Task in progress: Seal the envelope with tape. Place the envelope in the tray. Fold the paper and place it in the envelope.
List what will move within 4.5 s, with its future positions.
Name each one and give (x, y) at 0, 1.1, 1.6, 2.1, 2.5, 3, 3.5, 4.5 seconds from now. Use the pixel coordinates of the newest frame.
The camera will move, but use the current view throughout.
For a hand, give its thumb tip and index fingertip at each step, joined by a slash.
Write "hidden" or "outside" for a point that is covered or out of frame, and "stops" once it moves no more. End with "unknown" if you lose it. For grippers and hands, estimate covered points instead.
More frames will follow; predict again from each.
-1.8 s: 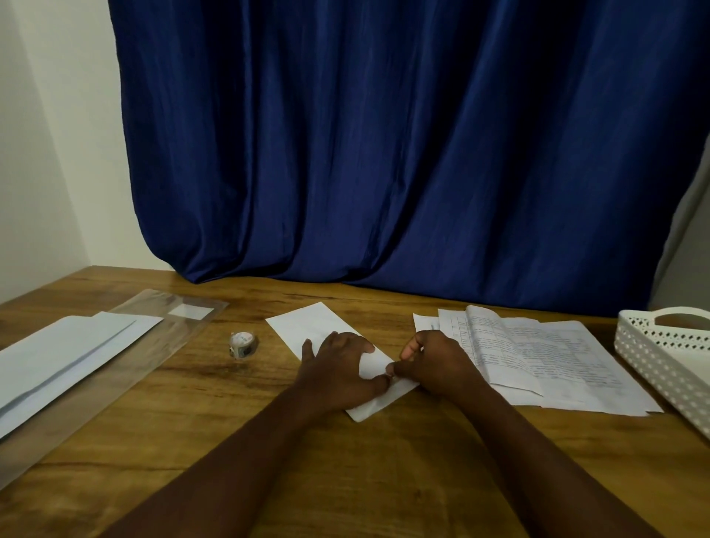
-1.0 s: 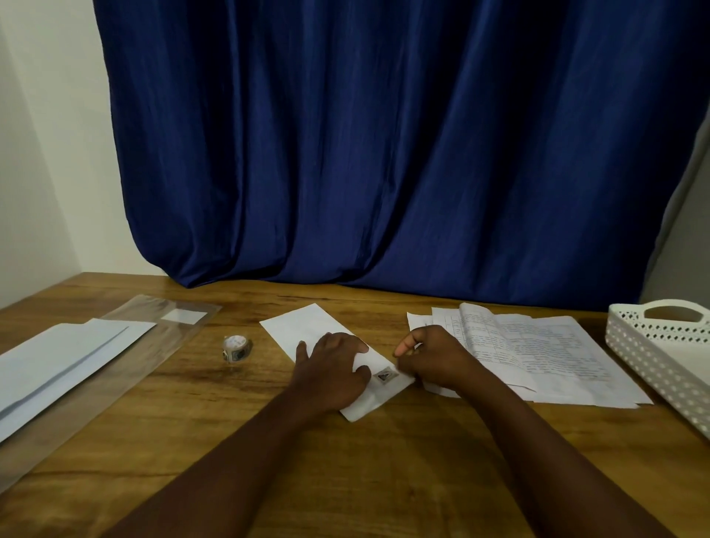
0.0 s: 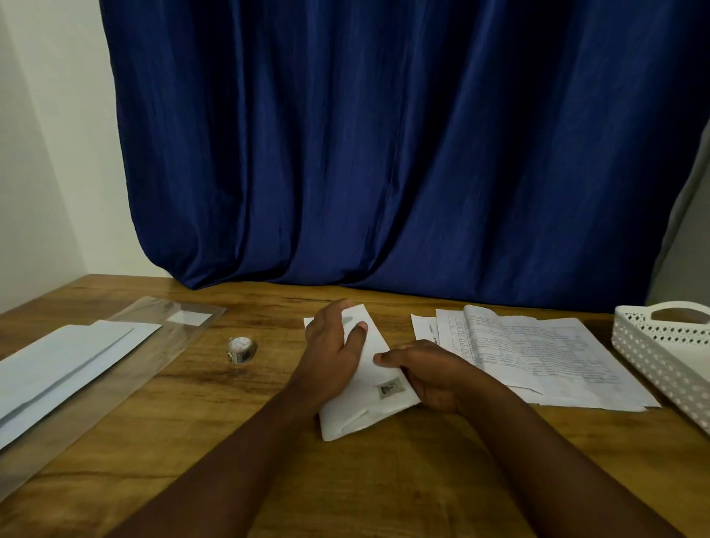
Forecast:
white envelope with tape patch: (357, 375) (484, 304) outside outside outside stops
handwritten paper sheet: (526, 352) (526, 352) (526, 352) (526, 352) (526, 352) (526, 352) (515, 336) (415, 314)
left hand: (359, 323)/(352, 299) (398, 378)/(388, 343) (399, 381)/(390, 347) (401, 380)/(389, 348) (399, 380)/(390, 346) (397, 377)/(384, 337) (396, 375)/(388, 347) (375, 316)/(390, 357)
right hand: (374, 363)/(373, 362) (502, 312)/(499, 302) outside outside outside (480, 383)/(479, 335) (487, 361)/(491, 356) (429, 319)/(434, 319)

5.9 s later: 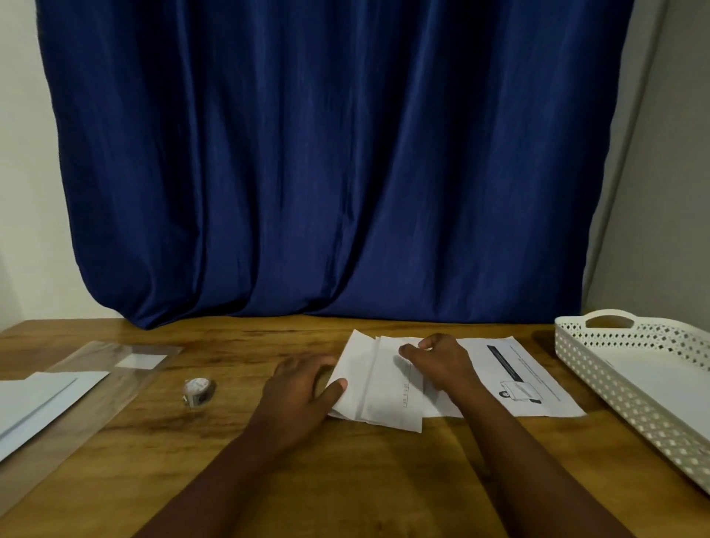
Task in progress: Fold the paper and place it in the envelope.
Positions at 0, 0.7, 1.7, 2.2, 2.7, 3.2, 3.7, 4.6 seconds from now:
handwritten paper sheet: (379, 380) (371, 368) (339, 374) (335, 390) (342, 395) (343, 390) (353, 364) (347, 357)
left hand: (345, 378)/(340, 356) (340, 360)/(326, 337) (313, 344)/(320, 351) (305, 346)/(314, 353) (310, 350)/(320, 355) (304, 344)/(318, 352) (317, 353)/(319, 375) (333, 347)/(338, 346)
right hand: (399, 345)/(418, 351) (381, 349)/(387, 337) (367, 355)/(361, 352) (364, 369)/(354, 361) (363, 355)/(358, 356) (369, 340)/(363, 349) (376, 329)/(376, 336) (368, 321)/(358, 334)

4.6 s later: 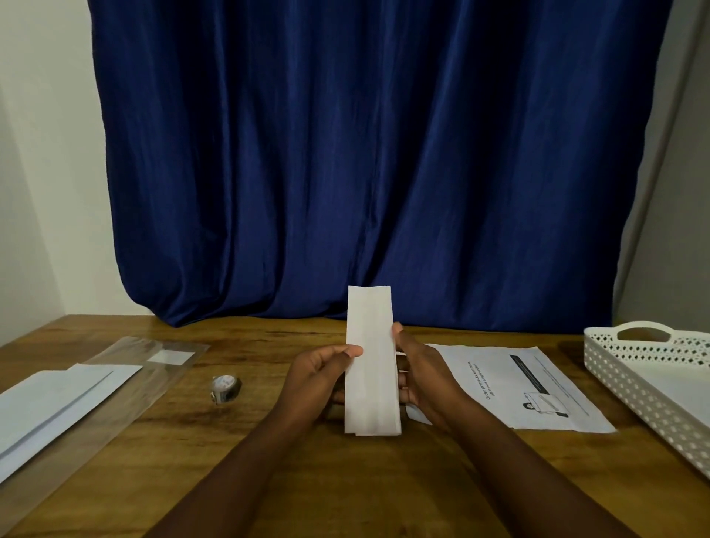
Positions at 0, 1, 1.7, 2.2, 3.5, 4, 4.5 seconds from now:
handwritten paper sheet: (372, 361) (350, 378) (363, 376) (370, 378) (355, 389) (359, 401) (390, 394)
white envelope with yellow flap strip: (40, 404) (40, 404) (40, 404) (40, 404) outside (271, 241) (324, 279)
left hand: (357, 350)/(362, 349) (344, 343)/(342, 338) (318, 330)/(338, 341) (333, 401)/(347, 400) outside (253, 293)/(264, 286) (312, 324)/(320, 314)
right hand: (392, 325)/(381, 338) (359, 352)/(363, 361) (365, 355)/(361, 358) (370, 360)/(371, 355) (351, 369)/(360, 331) (354, 363)/(340, 350) (381, 342)/(380, 353)

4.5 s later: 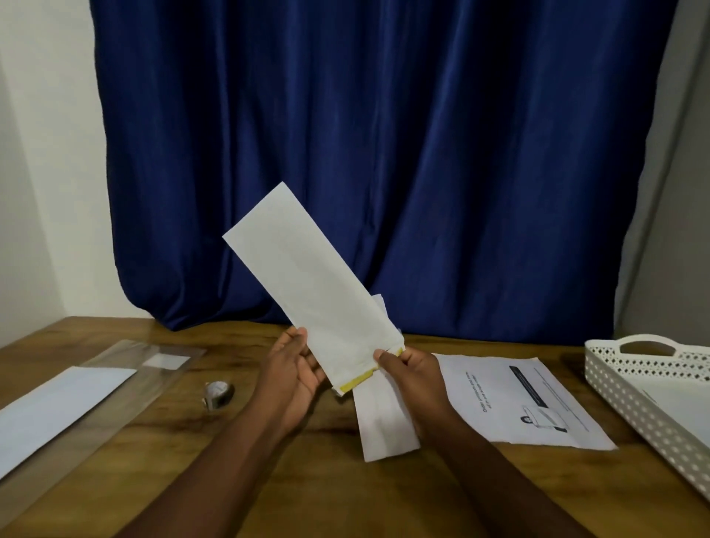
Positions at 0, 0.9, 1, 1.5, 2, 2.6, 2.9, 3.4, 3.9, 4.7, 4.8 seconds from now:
handwritten paper sheet: (383, 405) (384, 410) (386, 410) (390, 410) (348, 339) (379, 359) (367, 359) (357, 364) (370, 378) (347, 366) (352, 363)
white envelope with yellow flap strip: (314, 288) (334, 316) (330, 309) (348, 321) (301, 355) (269, 345) (210, 346) (235, 346) (268, 348) (247, 347) (262, 351)
left hand: (306, 332)/(314, 322) (323, 343)/(330, 332) (321, 344)/(330, 333) (340, 326)/(339, 332) (317, 311)/(346, 331) (276, 304)/(284, 329) (211, 297)/(211, 339) (246, 308)/(242, 344) (290, 317)/(254, 348) (265, 312)/(243, 350) (282, 311)/(267, 346)
right hand: (375, 351)/(373, 363) (377, 348)/(374, 345) (378, 352)/(374, 349) (376, 350)/(378, 342) (360, 376)/(349, 360) (367, 354)/(365, 335) (369, 350)/(378, 298) (366, 358)/(362, 339) (344, 382)/(358, 357) (357, 369)/(355, 361) (349, 371)/(348, 359)

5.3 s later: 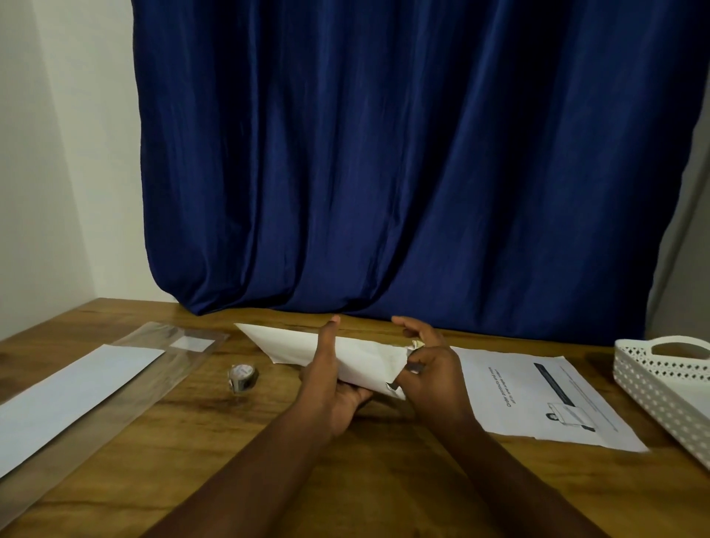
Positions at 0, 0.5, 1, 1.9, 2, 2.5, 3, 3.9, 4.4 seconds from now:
white envelope with yellow flap strip: (327, 355) (321, 334) (392, 301) (384, 448) (380, 451) (382, 466) (392, 465) (391, 405) (397, 327)
left hand: (348, 312)/(336, 345) (296, 299)/(331, 318) (312, 296)/(364, 320) (345, 333)/(341, 329) (356, 345)/(353, 338) (364, 362)/(366, 357) (372, 352)/(372, 356) (393, 399)/(386, 363) (346, 340)/(350, 326)
right hand: (389, 373)/(392, 375) (378, 355)/(409, 298) (416, 317)/(415, 307) (381, 356)/(387, 363) (386, 353)/(386, 358) (403, 366)/(392, 359) (391, 366)/(397, 352) (452, 318)/(455, 320) (466, 308)/(467, 304)

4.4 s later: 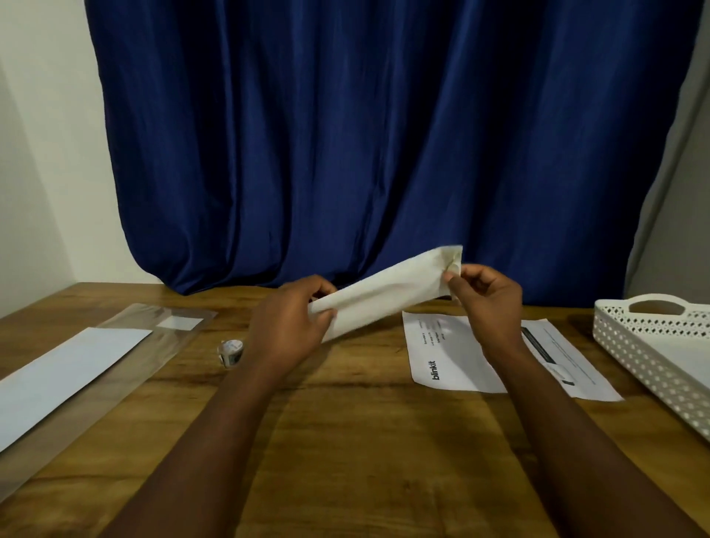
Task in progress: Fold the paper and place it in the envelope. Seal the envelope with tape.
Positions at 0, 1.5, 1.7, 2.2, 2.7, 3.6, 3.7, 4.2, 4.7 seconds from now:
white envelope with yellow flap strip: (383, 293) (344, 352) stops
small tape roll: (231, 353) hidden hidden (348, 321) (362, 331) (337, 335) (327, 334) (315, 338) (315, 338)
small piece of tape: hidden hidden hidden hidden hidden (424, 306) (421, 316) (414, 325) (405, 339)
left hand: (333, 310)/(336, 296) (263, 344)/(235, 319) (250, 360)/(222, 333) (355, 334)/(352, 279) (375, 341)/(363, 282) (342, 341)/(345, 293) (330, 341)/(337, 293) (421, 389)/(410, 343) (420, 391)/(410, 351)
right hand: (451, 274)/(452, 269) (433, 328)/(420, 326) (433, 328)/(420, 318) (395, 319)/(387, 312) (375, 337)/(378, 321) (430, 310)/(429, 312) (424, 320)/(423, 322) (413, 326)/(417, 333) (406, 335)/(406, 337)

